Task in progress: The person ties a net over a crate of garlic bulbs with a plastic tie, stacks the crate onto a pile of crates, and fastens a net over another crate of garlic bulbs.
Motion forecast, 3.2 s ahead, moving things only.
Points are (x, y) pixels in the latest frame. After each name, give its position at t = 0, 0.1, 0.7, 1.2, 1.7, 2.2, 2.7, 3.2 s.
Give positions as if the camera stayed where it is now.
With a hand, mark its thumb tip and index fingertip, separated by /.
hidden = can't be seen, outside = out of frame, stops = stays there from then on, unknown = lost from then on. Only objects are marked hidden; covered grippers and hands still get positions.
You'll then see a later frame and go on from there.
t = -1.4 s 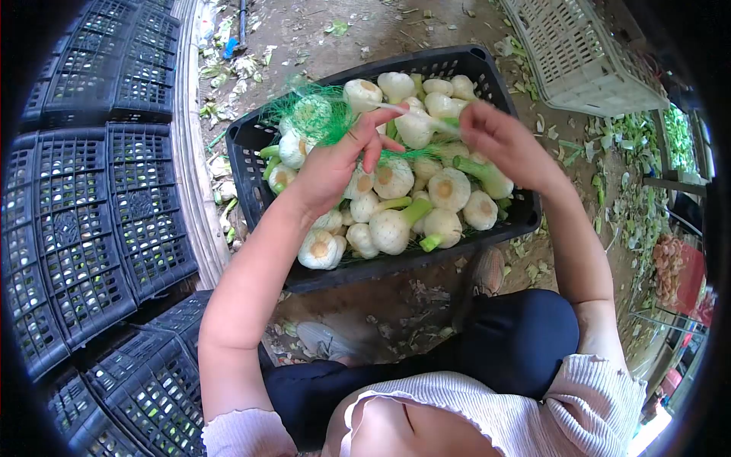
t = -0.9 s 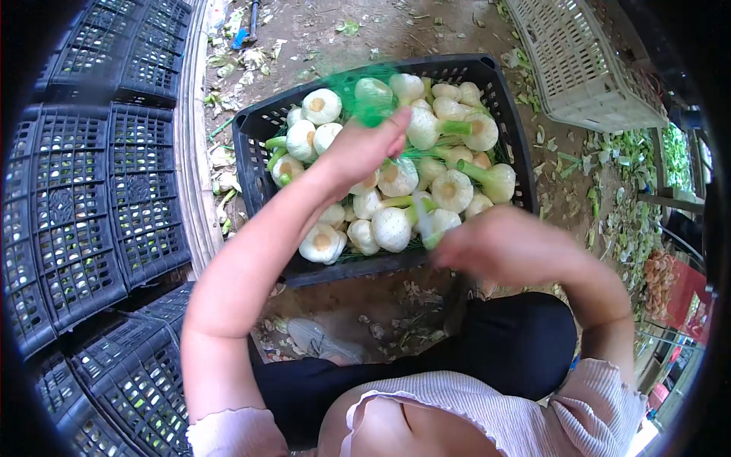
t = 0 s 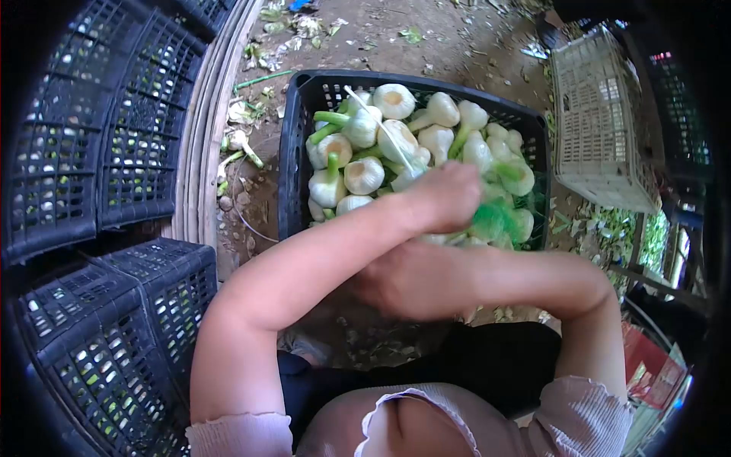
green mesh net: (493, 217) (496, 190) (483, 227) (452, 129) (500, 196) (484, 223) (470, 231) (462, 242)
white plastic tie: (386, 135) (388, 136) (405, 166) (507, 208) (479, 163) (445, 117) (444, 128) (459, 90)
left hand: (467, 201)/(468, 195) (463, 204)/(466, 200) (468, 212)/(467, 209) (490, 133)/(471, 173) (467, 182)/(456, 172) (470, 194)/(467, 191) (466, 202)/(461, 196) (469, 217)/(463, 205)
right hand: (378, 291)/(366, 285) (414, 281)/(400, 279) (410, 131)/(399, 120) (537, 245)/(540, 241) (365, 109)/(362, 115) (463, 314)/(446, 308) (504, 155)/(487, 154) (451, 115)/(451, 140)

